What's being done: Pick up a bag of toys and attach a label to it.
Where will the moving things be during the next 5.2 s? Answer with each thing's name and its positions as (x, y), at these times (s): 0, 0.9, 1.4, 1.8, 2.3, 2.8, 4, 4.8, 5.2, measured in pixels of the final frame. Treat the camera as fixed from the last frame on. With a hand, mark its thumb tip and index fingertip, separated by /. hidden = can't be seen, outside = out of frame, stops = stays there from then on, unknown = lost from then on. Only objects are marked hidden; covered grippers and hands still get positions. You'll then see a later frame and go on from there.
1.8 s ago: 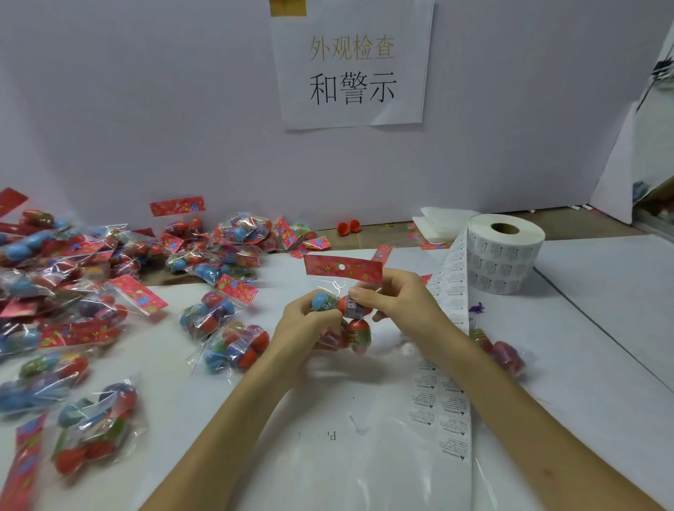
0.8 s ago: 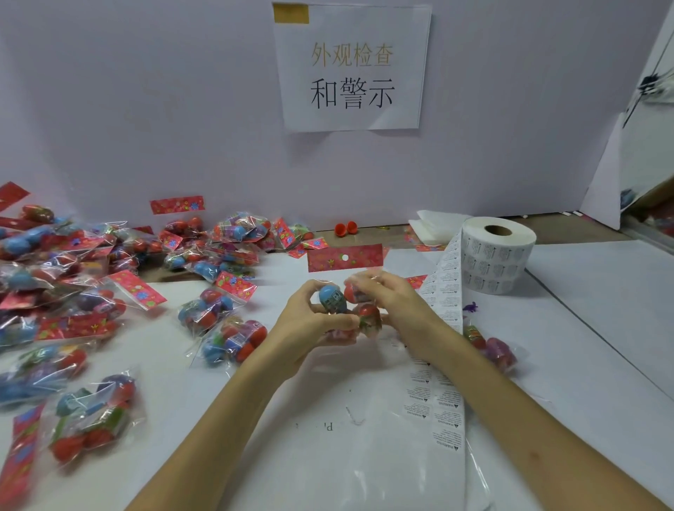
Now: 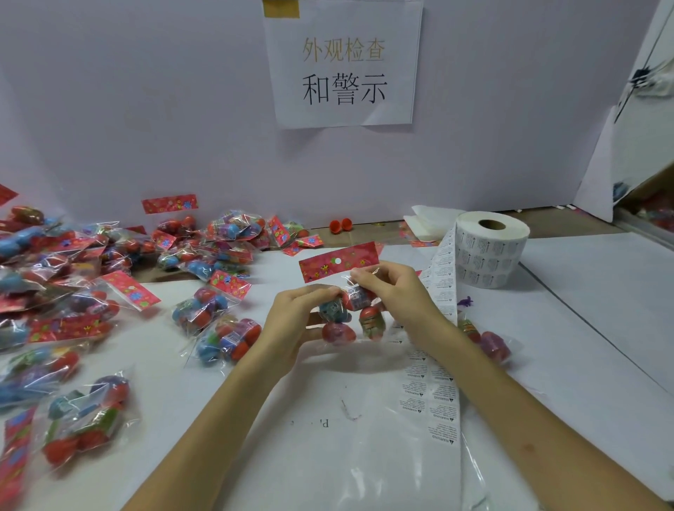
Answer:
clear bag of four toy eggs with red header: (349, 306) (326, 279) (339, 284) (347, 291) (327, 296) (295, 296) stops
long white strip of warning labels: (434, 353) (434, 353) (434, 353) (434, 353) (430, 347) (399, 333) (352, 297) (344, 299) (347, 300)
left hand: (336, 290)/(345, 294) (339, 287)/(323, 266) (333, 276)/(347, 278) (343, 288)/(346, 283) (334, 293)/(294, 255) (342, 287)/(320, 256) (346, 313)/(356, 294) (349, 306)/(360, 288) (354, 311)/(361, 292)
right hand: (351, 271)/(350, 278) (353, 267)/(343, 265) (355, 263)/(350, 276) (361, 273)/(369, 280) (426, 257)/(450, 230) (400, 270)/(395, 272) (381, 261)/(379, 261) (347, 294)/(357, 278) (351, 287)/(363, 283)

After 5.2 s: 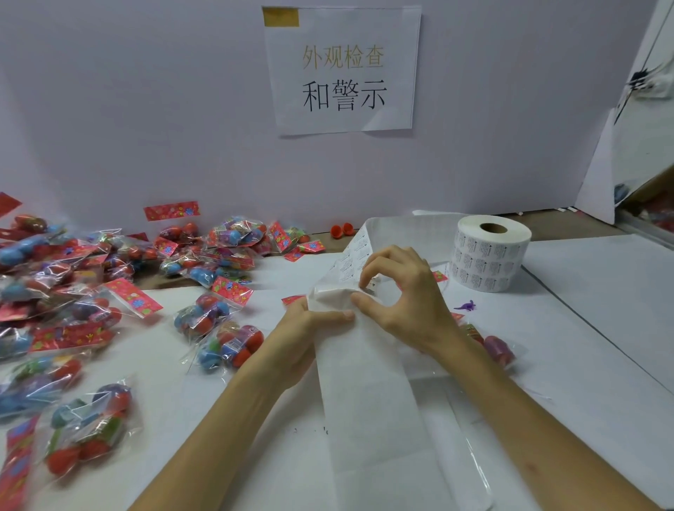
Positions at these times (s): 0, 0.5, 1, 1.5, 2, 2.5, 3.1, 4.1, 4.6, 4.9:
clear bag of four toy eggs with red header: (295, 301) (295, 301) (295, 301) (295, 301) (295, 301) (295, 301) (337, 311) (296, 262) stops
long white strip of warning labels: (350, 306) (364, 300) (420, 361) stops
small white warning label: (360, 289) (393, 261) (406, 239) (358, 290) (348, 292) (349, 295) (368, 269) (351, 250) (327, 269) (326, 270)
left hand: (357, 317)/(363, 297) (366, 337)/(377, 310) (370, 308)/(359, 343) (347, 293)/(355, 296) (339, 295)/(349, 291) (335, 296)/(349, 288) (339, 320)/(336, 293) (307, 270)/(316, 269) stops
right hand: (353, 293)/(365, 289) (389, 260)/(392, 268) (404, 243)/(403, 233) (347, 294)/(345, 268) (349, 290)/(354, 283) (355, 295)/(359, 293) (349, 307)/(362, 267) (374, 266)/(357, 254) (358, 281)/(328, 273) (356, 279)/(329, 272)

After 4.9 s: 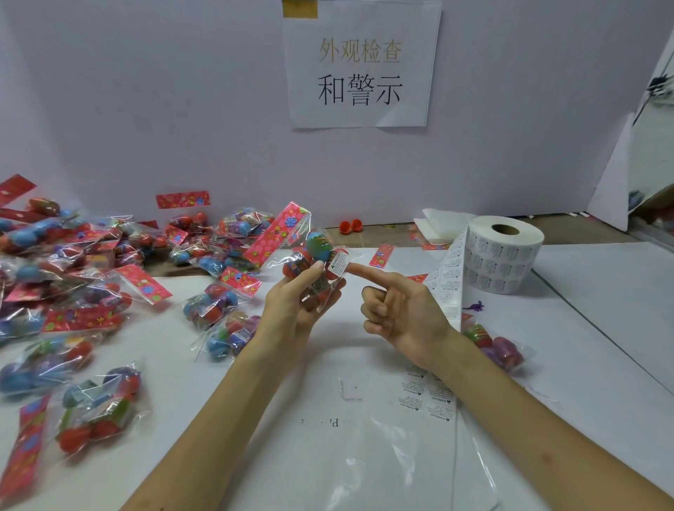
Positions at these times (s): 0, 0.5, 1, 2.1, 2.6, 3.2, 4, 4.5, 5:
clear bag of four toy eggs with red header: (309, 258) (304, 260) (300, 264) (309, 265) (309, 269) (333, 264) (335, 270) (331, 277) (332, 280)
small white warning label: (338, 263) (334, 266) (327, 265) (336, 269) (332, 269) (357, 282) (358, 294) (357, 292) (353, 292)
left hand: (322, 263)/(326, 261) (329, 269)/(324, 262) (321, 266)/(318, 262) (328, 267)/(332, 264) (323, 266)/(329, 268) (357, 282)/(349, 271) (352, 285)/(347, 277) (347, 284)/(341, 279) (362, 292)/(342, 275)
right hand: (368, 274)/(340, 266) (364, 274)/(337, 268) (349, 307)/(337, 254) (363, 301)/(341, 252) (359, 303)/(341, 251) (361, 277)/(367, 267) (360, 284)/(363, 286) (363, 282)/(362, 290) (361, 283)/(363, 292)

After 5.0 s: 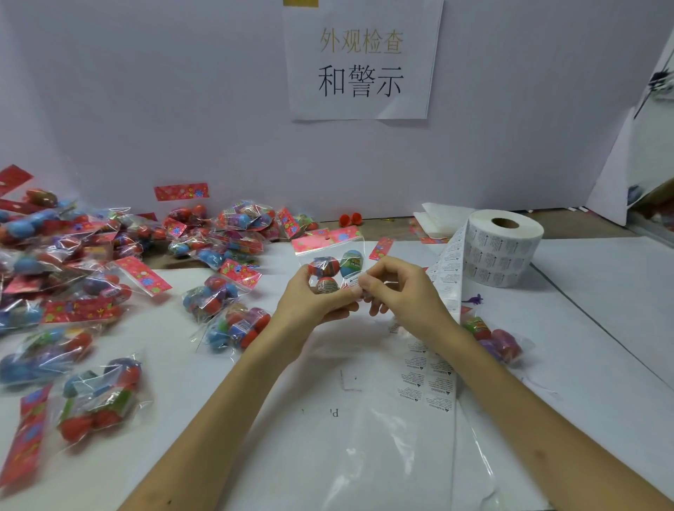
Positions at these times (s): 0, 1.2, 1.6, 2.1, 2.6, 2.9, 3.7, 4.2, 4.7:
clear bag of four toy eggs with red header: (335, 269) (339, 262) (335, 259) (343, 256) (344, 257) (333, 257) (360, 287) (361, 287) (377, 299)
small white warning label: (353, 284) (355, 281) (359, 279) (361, 278) (363, 276) (352, 278) (355, 302) (357, 318) (361, 325)
left hand: (362, 284)/(342, 268) (359, 289)/(342, 264) (355, 292)/(334, 255) (356, 289)/(344, 252) (362, 272)/(342, 247) (349, 268)/(338, 256) (360, 292)/(365, 266) (349, 263)/(350, 264) (360, 274)/(367, 275)
right hand: (361, 276)/(364, 284) (356, 274)/(362, 267) (363, 283)/(357, 265) (355, 278)/(356, 261) (368, 264)/(360, 268) (358, 276)/(356, 267) (375, 295)/(365, 272) (376, 261)/(372, 265) (389, 270)/(385, 267)

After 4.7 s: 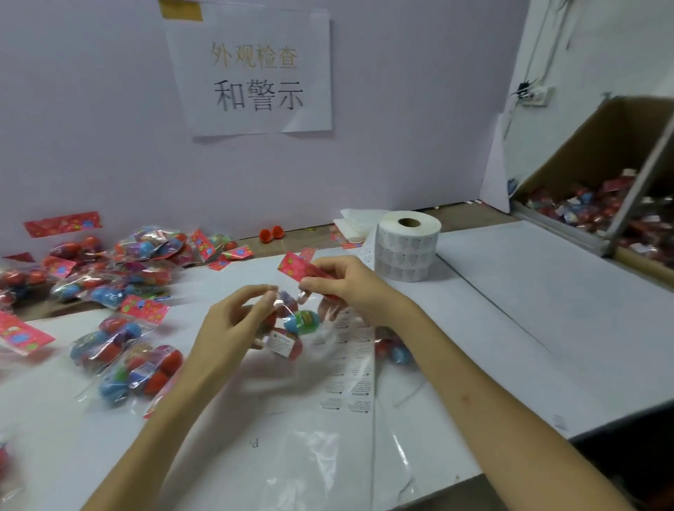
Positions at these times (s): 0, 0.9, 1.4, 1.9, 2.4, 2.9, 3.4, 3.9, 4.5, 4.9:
clear bag of blue, purple and orange toy eggs: (151, 244) (151, 244) (151, 244) (137, 259) (267, 259) (295, 271) (282, 298) (265, 293) (264, 316) (257, 316)
clear bag of red, blue and green toy eggs: (140, 374) (140, 374) (127, 374) (131, 366) (184, 362) (160, 374) (159, 353) stops
clear bag of blue and red toy eggs: (105, 341) (105, 341) (105, 341) (136, 321) (237, 301) (212, 297) (205, 293) stops
clear bag of mixed toy eggs: (142, 275) (142, 275) (142, 275) (130, 286) (266, 283) (266, 270) hidden hidden hidden (296, 265)
clear bag of green and blue toy eggs: (214, 247) (214, 247) (213, 244) (212, 242) (236, 248) stops
left hand: (270, 292)/(280, 291) (267, 317)/(276, 314) (226, 328)/(194, 323) (229, 330)/(216, 319) (277, 334)/(284, 332) (240, 307)/(244, 309) (285, 306)/(279, 291) (262, 303)/(260, 289) (255, 284)/(261, 293) (247, 293)/(239, 279)
right hand: (301, 283)/(298, 281) (362, 194)/(352, 183) (148, 288)/(167, 220) (148, 276)/(139, 267) (271, 291)/(266, 273) (302, 245)/(291, 232) (277, 262)/(281, 274) (274, 269)/(276, 275) (266, 290)/(266, 289) (257, 296)/(261, 295)

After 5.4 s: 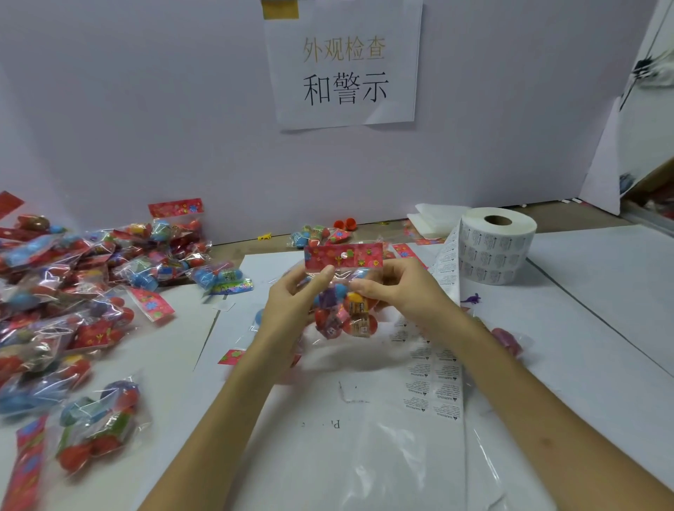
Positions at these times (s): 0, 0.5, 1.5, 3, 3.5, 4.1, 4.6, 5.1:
long white strip of warning labels: (434, 353) (434, 353) (403, 304) (384, 301) (441, 360) stops
small white warning label: hidden hidden hidden (398, 255) (378, 260) (342, 281) (337, 281) (350, 286)
left hand: (336, 266)/(332, 267) (351, 288)/(327, 275) (372, 296)/(354, 275) (379, 334)/(380, 316) (345, 281)/(347, 295) (345, 290)/(346, 282) (336, 286)/(336, 280) (343, 284)/(344, 279)
right hand: (349, 285)/(360, 292) (408, 237)/(414, 232) (413, 245)/(403, 245) (394, 252)/(396, 260) (383, 273)/(378, 242) (362, 306)/(338, 252) (339, 307)/(341, 246) (355, 279)/(357, 283)

